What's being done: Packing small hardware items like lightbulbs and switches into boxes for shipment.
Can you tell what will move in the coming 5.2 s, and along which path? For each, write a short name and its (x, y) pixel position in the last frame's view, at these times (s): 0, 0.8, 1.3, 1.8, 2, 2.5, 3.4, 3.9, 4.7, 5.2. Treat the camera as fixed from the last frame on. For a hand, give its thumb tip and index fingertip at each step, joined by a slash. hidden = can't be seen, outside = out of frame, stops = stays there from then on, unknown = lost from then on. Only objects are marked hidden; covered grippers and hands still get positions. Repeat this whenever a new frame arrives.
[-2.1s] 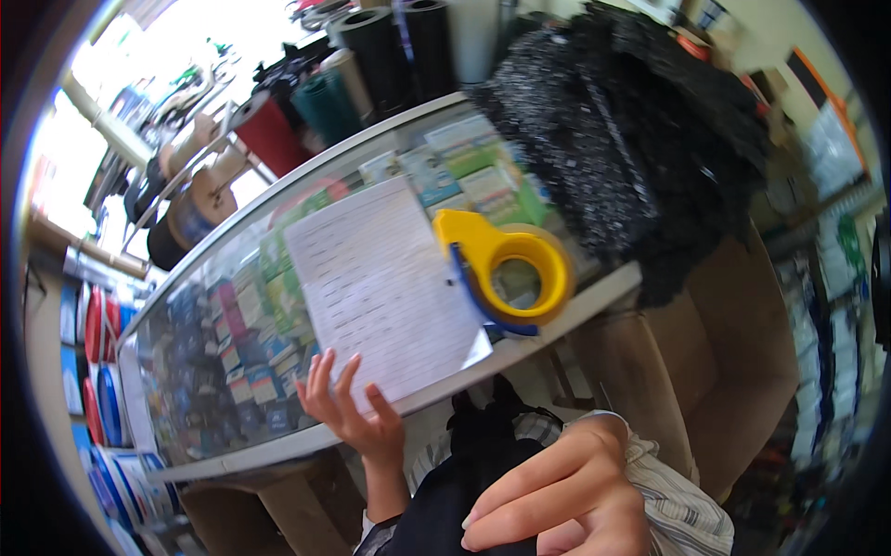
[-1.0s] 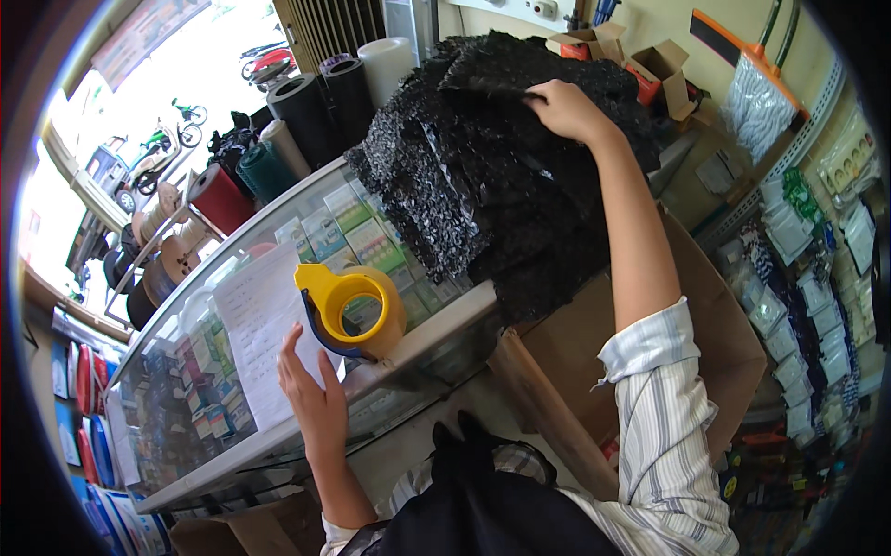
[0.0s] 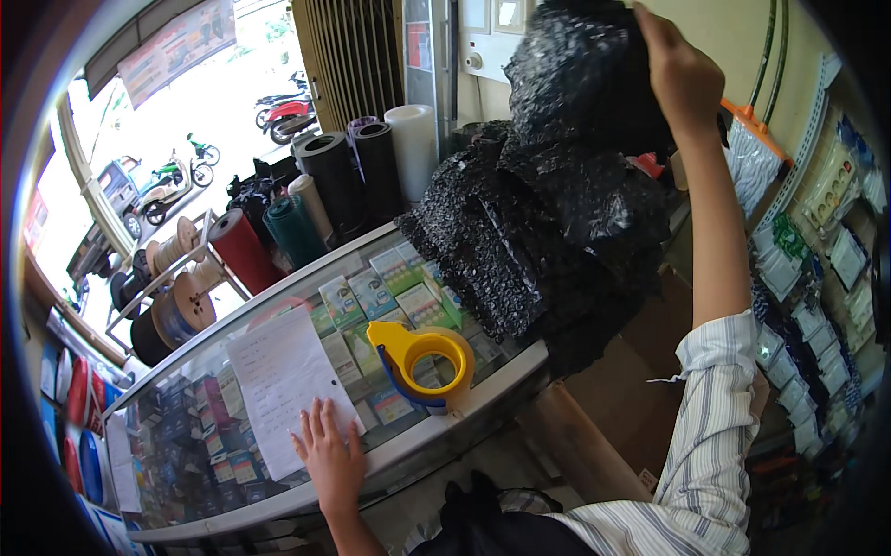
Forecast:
yellow and blue tape dispenser: (422, 366) (422, 366) (422, 366) (422, 366) (422, 366) (422, 366) (422, 366) (422, 366) (413, 345) (413, 310)
handwritten paper list: (291, 389) (291, 389) (291, 389) (291, 389) (291, 389) (291, 389) (224, 387) (210, 386) (207, 428) (207, 428)
crumpled black bubble wrap: (582, 83) (571, 128) (573, 127) (633, 97) (639, 87) (578, 179) stops
black bubble wrap sheet: hidden hidden hidden (570, 192) (574, 188) (442, 139) (318, 438) (332, 421) (319, 414) (330, 374)
left hand: (350, 426)/(326, 405) (485, 205)/(493, 180) (550, 122)/(541, 72) (516, 220)/(526, 193) (506, 182)/(507, 175) (378, 150)/(382, 114) (272, 462)/(254, 431) (236, 451)/(220, 411) (331, 481)/(314, 448) (307, 446)/(300, 414)
right hand: (653, 39)/(643, 14) (581, 126)/(580, 124) (588, 113)/(590, 101) (661, 61)/(665, 58) (673, 64)/(673, 35) (556, 202)/(551, 151) (341, 329)/(344, 319) (322, 342)/(333, 320) (420, 370)/(431, 360) (418, 362)/(428, 329)

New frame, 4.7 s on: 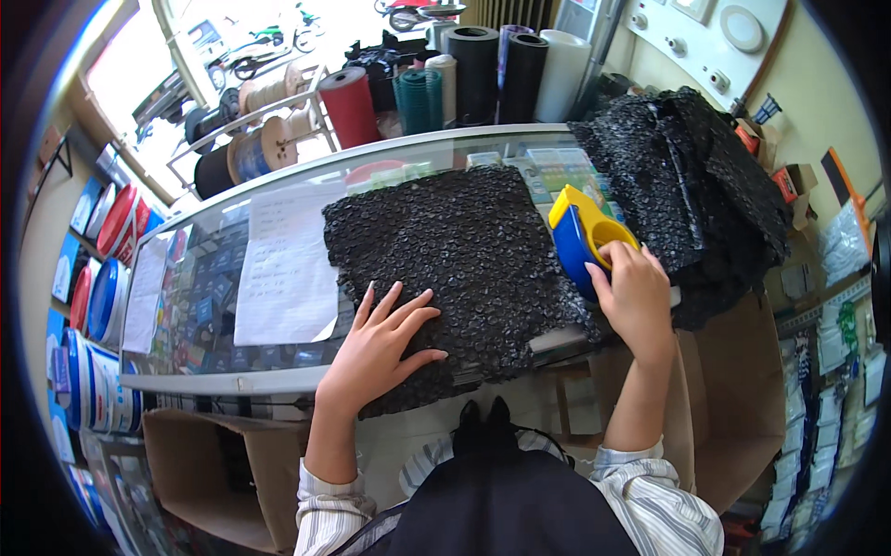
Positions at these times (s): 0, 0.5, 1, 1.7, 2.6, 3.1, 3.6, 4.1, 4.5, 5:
yellow and blue tape dispenser: (590, 239) (597, 207) stops
black bubble wrap sheet: (448, 278) (470, 240) (455, 240) (455, 240) (455, 240) (455, 240) (449, 224) (459, 219) (465, 227) (460, 237)
red light bulb box: (677, 463) (677, 463) (677, 463) (681, 443) (455, 263) (471, 260) (470, 250) (462, 216) hidden hidden
left hand: (442, 356)/(435, 313) (424, 309)/(431, 271) (628, 358)/(625, 348) (609, 377)/(629, 361) (437, 370)/(430, 334) (433, 342)/(432, 336) (436, 297)/(434, 294) (433, 224)/(427, 214) (483, 265)/(459, 192) (482, 279)/(460, 207)
right hand: (594, 265)/(607, 259) (594, 256)/(614, 229) (675, 460)/(684, 461) (679, 446)/(690, 437) (471, 294)/(437, 241) (525, 356)/(525, 304) (520, 279)/(530, 275) (491, 210)/(508, 201) (481, 201)/(494, 193) (472, 288)/(474, 205)

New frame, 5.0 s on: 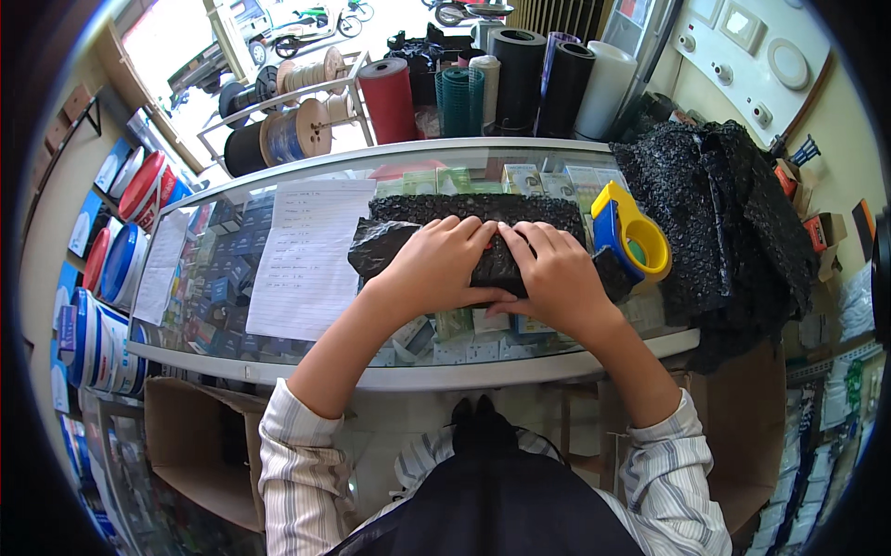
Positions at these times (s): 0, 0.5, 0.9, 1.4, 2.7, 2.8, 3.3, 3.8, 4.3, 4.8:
black bubble wrap sheet: (487, 250) (492, 242) (491, 237) (494, 250) (455, 294) (455, 294) (465, 296) (476, 282) (469, 282) (476, 284)
left hand: (505, 302)/(491, 224) (479, 308)/(497, 215) (489, 275)/(484, 200) (490, 297)/(473, 220) (369, 285)/(361, 280) (358, 282)/(337, 276) (431, 334)/(408, 279) (455, 329)/(452, 266) (468, 326)/(457, 290) (479, 323)/(465, 297)
right hand: (493, 309)/(507, 225) (489, 275)/(510, 225) (498, 202)/(497, 200) (497, 244)/(496, 223) (499, 335)/(479, 291) (499, 336)/(479, 292) (500, 339)/(482, 302) (508, 305)/(483, 285) (578, 249)/(602, 229) (640, 213)/(630, 230)

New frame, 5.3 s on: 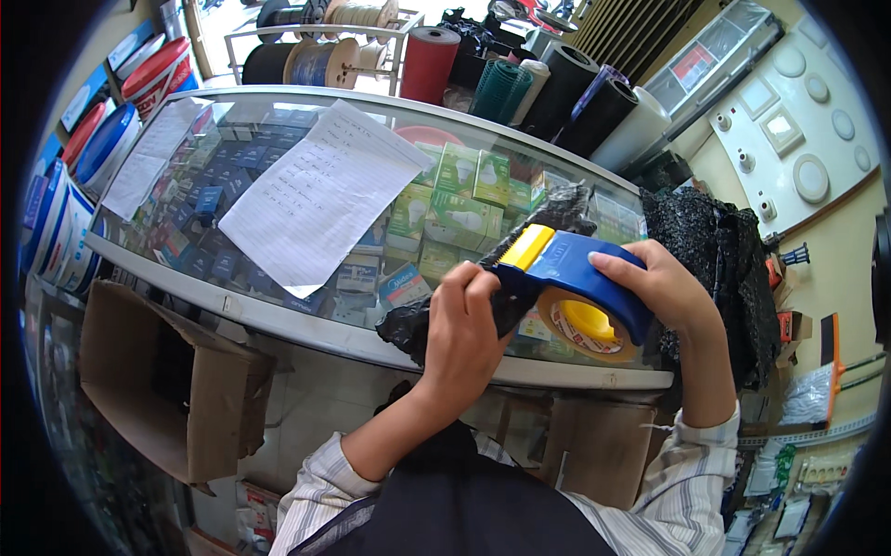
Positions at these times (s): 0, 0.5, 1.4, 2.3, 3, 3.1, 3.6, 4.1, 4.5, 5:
yellow and blue tape dispenser: (576, 288) (569, 305) (590, 359) (642, 270) (699, 290) stops
black bubble wrap sheet: (484, 281) (491, 267) (523, 259) (567, 189) (611, 213) (593, 213) (610, 283) (586, 262) (592, 247) (584, 257)
left hand: (516, 316)/(496, 276) (505, 317)/(522, 245) (510, 308)/(549, 246) (544, 238)/(535, 155) (569, 328)/(512, 160) (563, 329)/(516, 178) (562, 352)/(544, 221) (555, 355)/(534, 215) (557, 334)/(527, 213) (588, 335)/(552, 240)
right hand: (595, 263)/(594, 288) (590, 307)/(573, 314) (606, 347)/(588, 365) (609, 276)/(633, 281) (538, 326)/(579, 232) (541, 338)/(586, 234) (663, 297)/(703, 227) (705, 272)/(725, 259) (626, 345)/(642, 265) (581, 315)/(604, 277)

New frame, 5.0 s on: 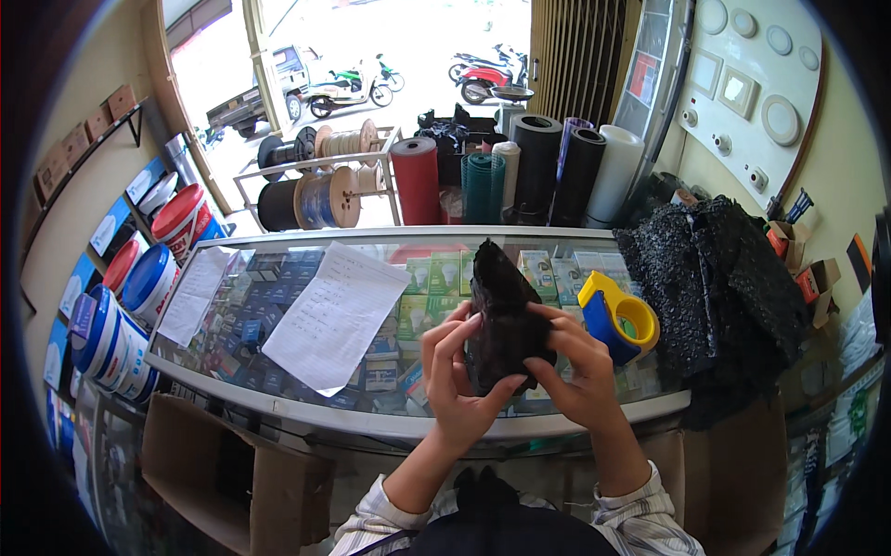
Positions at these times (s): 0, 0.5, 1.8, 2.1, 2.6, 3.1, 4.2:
yellow and blue tape dispenser: (617, 318) (617, 318) (617, 318) (617, 318) (617, 318) (617, 318) (585, 370)
black bubble wrap sheet: (505, 324) (505, 318) (508, 344) (514, 341) (524, 333) (522, 334) (502, 342)
left hand: (529, 383)/(471, 319) (519, 352)/(482, 315) (497, 318)/(501, 294) (506, 330)/(509, 319) (529, 360)/(530, 333) (541, 354)/(515, 325) (537, 368)/(510, 316)
right hand: (521, 369)/(530, 334) (531, 351)/(524, 334) (530, 317)/(520, 307) (538, 345)/(530, 337) (553, 361)/(545, 349) (551, 362)/(546, 351) (611, 379)/(603, 374)

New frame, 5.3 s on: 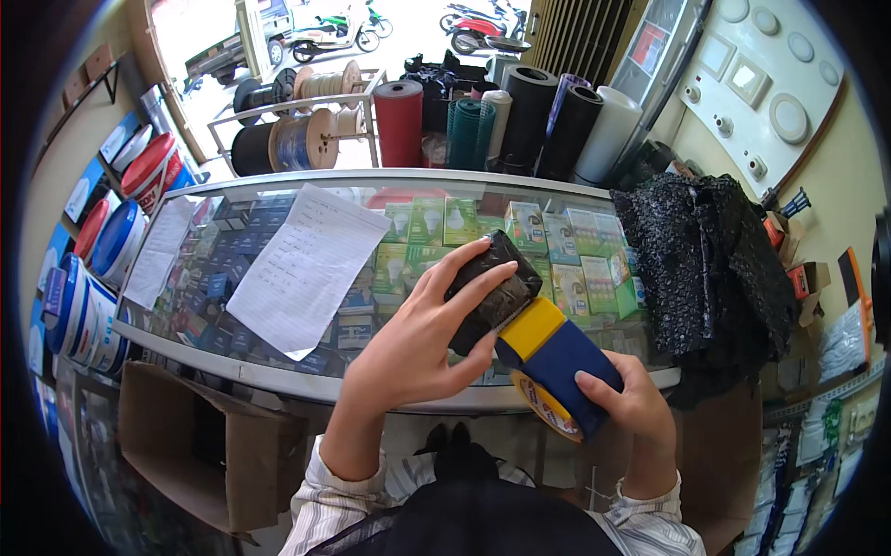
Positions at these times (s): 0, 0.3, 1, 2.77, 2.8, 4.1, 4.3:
yellow and blue tape dispenser: (558, 368) (536, 360) (545, 399) (529, 302) (531, 300) (607, 281) (614, 287)
black bubble wrap sheet: (487, 292) (474, 278) (490, 282) (435, 232) (442, 231) (455, 214) (467, 233)
left hand: (507, 340)/(511, 271) (496, 289)/(489, 246) (511, 315)/(522, 286) (476, 265)/(465, 220) (479, 266)/(478, 224) (477, 226)/(427, 167) (457, 236)/(413, 192)
right hand: (575, 375)/(565, 370) (549, 385)/(541, 374) (560, 419)/(553, 409) (517, 322)/(551, 324) (517, 319)/(552, 321) (574, 281)/(602, 290) (582, 294)/(609, 303)

